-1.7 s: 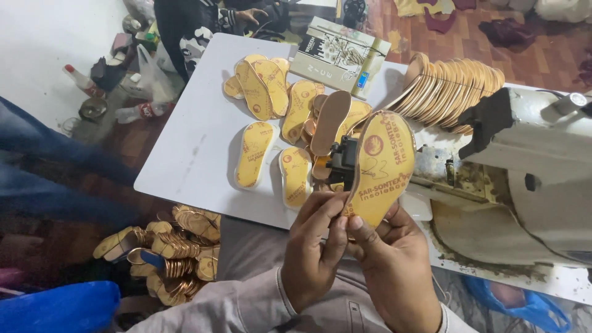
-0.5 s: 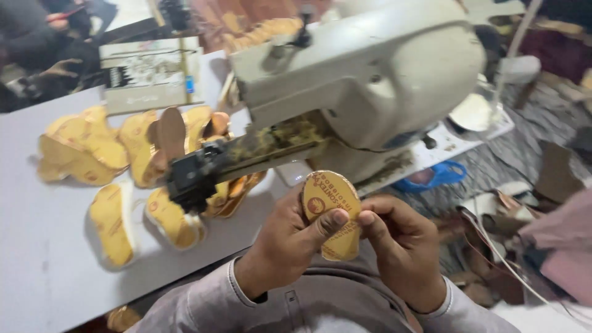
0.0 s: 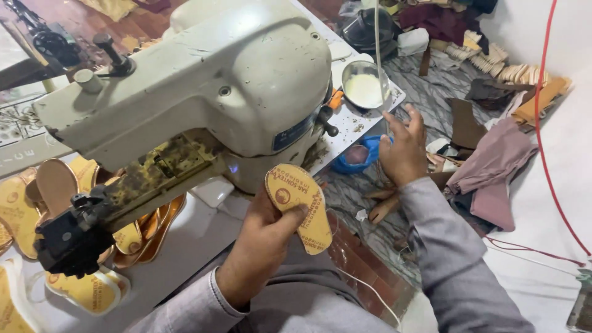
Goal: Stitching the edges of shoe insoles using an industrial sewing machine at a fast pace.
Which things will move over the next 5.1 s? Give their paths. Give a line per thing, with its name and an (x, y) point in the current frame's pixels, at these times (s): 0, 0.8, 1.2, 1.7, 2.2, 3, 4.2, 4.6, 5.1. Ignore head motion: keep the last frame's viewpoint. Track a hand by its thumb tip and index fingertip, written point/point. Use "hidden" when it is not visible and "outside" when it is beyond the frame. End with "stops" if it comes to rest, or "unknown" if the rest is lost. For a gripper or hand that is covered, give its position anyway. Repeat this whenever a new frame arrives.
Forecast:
yellow shoe insole: (300, 206) (312, 192) (311, 200) (228, 229) (125, 274) (110, 285) (68, 279) (63, 282) (66, 275)
left hand: (305, 203)/(307, 180) (315, 196)/(315, 187) (310, 201)/(314, 184) (216, 243)/(221, 215) (123, 299)/(119, 277) (108, 303)/(106, 277) (61, 295)/(63, 270) (56, 295)/(56, 273) (71, 297)/(72, 281)
right hand: (388, 137)/(383, 114) (395, 117)/(379, 98) (389, 133)/(390, 110) (281, 245)/(262, 217) (217, 257)/(160, 247) (179, 266)/(134, 264) (187, 247)/(118, 264) (175, 255)/(113, 264) (163, 241)/(108, 252)

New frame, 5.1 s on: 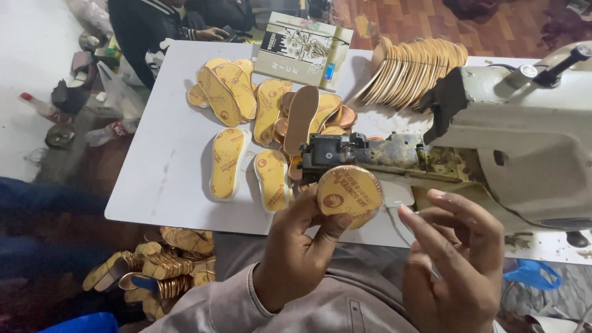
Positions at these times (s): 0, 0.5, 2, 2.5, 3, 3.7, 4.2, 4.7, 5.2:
yellow shoe insole: (350, 197) (342, 213) (352, 231) (360, 232) (303, 186) (310, 175) (183, 141) (183, 171) (183, 171)
left hand: (346, 216)/(346, 203) (346, 228)/(360, 216) (354, 226)/(365, 195) (366, 226)/(364, 210) (270, 153)/(284, 153) (308, 187)/(305, 169) (170, 140)/(176, 130) (243, 166)/(214, 137) (273, 175)/(249, 151)
right hand: (437, 234)/(407, 211) (426, 254)/(430, 228) (387, 240)/(364, 238) (384, 232)/(380, 240) (369, 228)/(361, 210) (372, 230)/(373, 211) (387, 238)/(380, 224) (376, 247)/(359, 226) (336, 265)/(339, 265)

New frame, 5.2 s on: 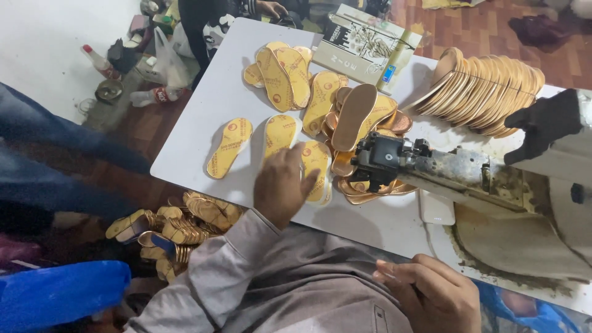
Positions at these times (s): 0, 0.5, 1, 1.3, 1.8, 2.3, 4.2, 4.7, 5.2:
yellow shoe insole: (316, 170) (292, 160) (391, 212) (418, 233) (414, 228) (430, 213) (400, 159) (400, 143) (399, 142)
left hand: (317, 168)/(298, 139) (295, 187)/(288, 145) (383, 222)/(378, 220) (408, 236)/(405, 224) (407, 235)/(396, 232) (423, 219)/(415, 211) (398, 157)/(369, 157) (398, 134)/(378, 135) (399, 131)/(377, 131)
right hand: (378, 270)/(381, 271) (414, 258)/(407, 229) (381, 249)/(387, 230) (424, 244)/(389, 238) (421, 239)/(414, 244) (441, 240)/(435, 229) (582, 139)/outside unknown

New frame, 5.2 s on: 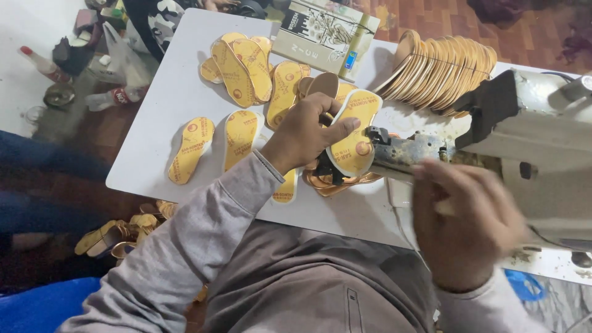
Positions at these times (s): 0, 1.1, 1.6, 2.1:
yellow shoe insole: (353, 132) (351, 135) (351, 132) (338, 114)
left hand: (357, 121)/(336, 121) (355, 123)/(346, 135) (357, 125)/(333, 134) (345, 111)/(331, 118)
right hand: (419, 162)/(426, 166) (460, 204)/(460, 163) unknown

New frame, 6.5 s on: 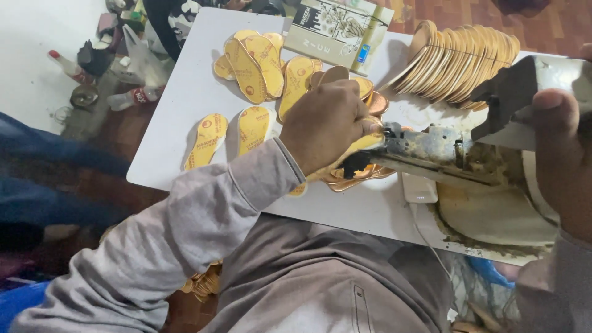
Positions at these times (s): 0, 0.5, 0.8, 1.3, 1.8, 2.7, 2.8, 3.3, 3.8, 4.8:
yellow shoe insole: (356, 143) (373, 141) (323, 69) (339, 195) (324, 189) (365, 189) (382, 113) stops
yellow shoe insole: (253, 131) (253, 131) (253, 131) (253, 131) (253, 131) (253, 131) (253, 131) (257, 146) (225, 122) (366, 204)
left hand: (381, 125)/(359, 130) (369, 136)/(343, 125) (314, 83)/(322, 70) (310, 212)/(297, 165) (310, 189)/(297, 166) (279, 161)/(268, 148) (269, 150)/(247, 128) (264, 157)/(248, 137) (245, 150)/(228, 131) (356, 210)/(355, 188)

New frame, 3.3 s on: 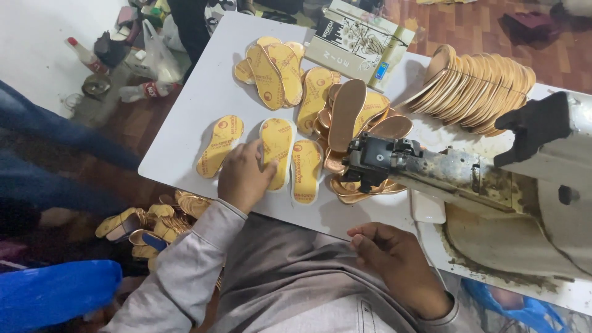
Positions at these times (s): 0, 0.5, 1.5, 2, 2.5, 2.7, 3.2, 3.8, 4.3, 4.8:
yellow shoe insole: (275, 152) (252, 126) (400, 220) (404, 215) (414, 166) (422, 169) (406, 147) (393, 129) (359, 133) (384, 144)
left hand: (275, 162)/(260, 141) (259, 154)/(243, 134) (375, 223)/(372, 202) (375, 234)/(361, 212) (377, 153)/(364, 157) (383, 157)/(355, 151) (386, 136)/(366, 134) (380, 116)/(348, 127) (356, 128)/(328, 142) (388, 141)/(390, 129)
right hand: (355, 237)/(349, 243) (352, 247)/(344, 247) (404, 233)/(369, 228) (391, 229)/(382, 237) (553, 167)/outside (545, 156)/outside (546, 134)/outside (552, 132)/(582, 87) (542, 123)/(569, 93) (544, 131)/(583, 92)

